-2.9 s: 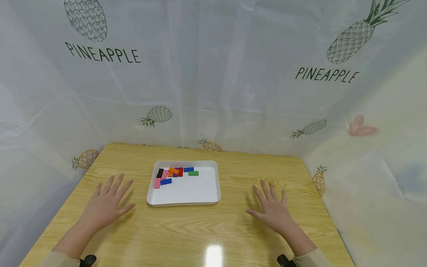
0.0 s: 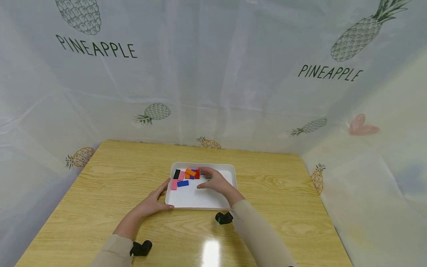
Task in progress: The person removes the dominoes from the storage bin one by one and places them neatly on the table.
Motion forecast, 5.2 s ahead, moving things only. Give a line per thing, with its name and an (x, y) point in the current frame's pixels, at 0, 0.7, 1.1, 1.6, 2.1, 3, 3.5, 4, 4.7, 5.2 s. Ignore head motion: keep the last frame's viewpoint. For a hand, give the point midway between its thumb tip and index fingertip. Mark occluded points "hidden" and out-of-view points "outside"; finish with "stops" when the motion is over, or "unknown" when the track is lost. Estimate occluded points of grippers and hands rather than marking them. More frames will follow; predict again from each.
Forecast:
orange domino: (190, 172) (190, 172) (190, 172) (190, 172) (192, 174) (205, 178) (215, 185) (234, 191) (249, 191) (251, 196)
right hand: (197, 179) (191, 176) (192, 176) (192, 176) (195, 178) (208, 180) (219, 185) (237, 189) (251, 193) (252, 198)

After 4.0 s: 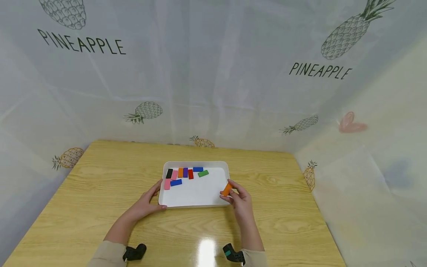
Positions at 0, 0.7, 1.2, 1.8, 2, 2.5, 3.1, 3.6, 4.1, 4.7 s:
orange domino: (227, 190) (242, 190) (244, 194) (242, 196) stops
right hand: (230, 188) (244, 192) (245, 197) (242, 198) (242, 199) (243, 199) (244, 198) (234, 189) (213, 185) (203, 180)

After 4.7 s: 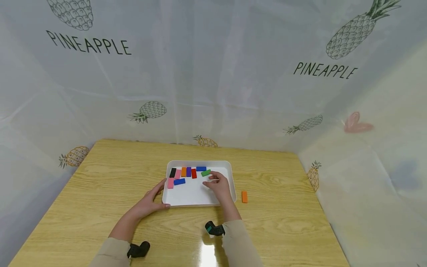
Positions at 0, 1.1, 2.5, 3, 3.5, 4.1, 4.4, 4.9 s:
green domino: (206, 173) (206, 174) (207, 181) (207, 181) (207, 183) (214, 186) (219, 188) (232, 193)
right hand: (207, 179) (205, 179) (205, 184) (204, 184) (205, 186) (211, 190) (217, 191) (231, 196)

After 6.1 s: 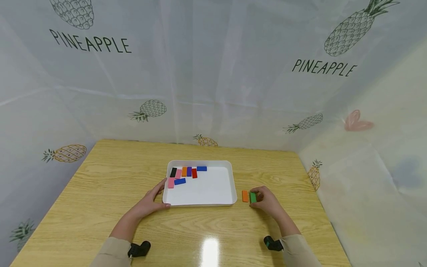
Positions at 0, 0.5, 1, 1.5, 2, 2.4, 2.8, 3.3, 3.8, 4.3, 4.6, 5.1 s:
right hand: (252, 201) (252, 200) (252, 200) (247, 190) (225, 188) (206, 189) (195, 186) (185, 189) stops

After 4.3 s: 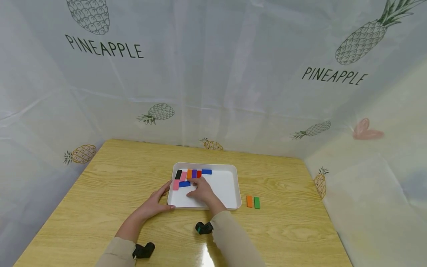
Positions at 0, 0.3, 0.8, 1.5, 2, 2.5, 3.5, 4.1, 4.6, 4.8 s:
blue domino: (185, 184) (184, 188) (186, 188) (187, 186) (196, 184) (207, 177) (238, 184) (252, 191) (262, 199) (265, 201)
right hand: (186, 191) (187, 193) (188, 192) (189, 189) (199, 184) (210, 176) (243, 182) (257, 190) (268, 199) (271, 200)

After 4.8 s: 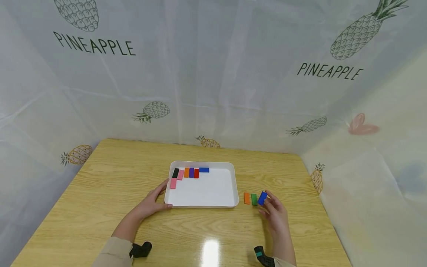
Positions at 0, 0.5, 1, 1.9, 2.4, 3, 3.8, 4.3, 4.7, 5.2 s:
right hand: (268, 198) (269, 198) (268, 199) (266, 199) (265, 199) (265, 200) (268, 198) (246, 201) (229, 196) (208, 191)

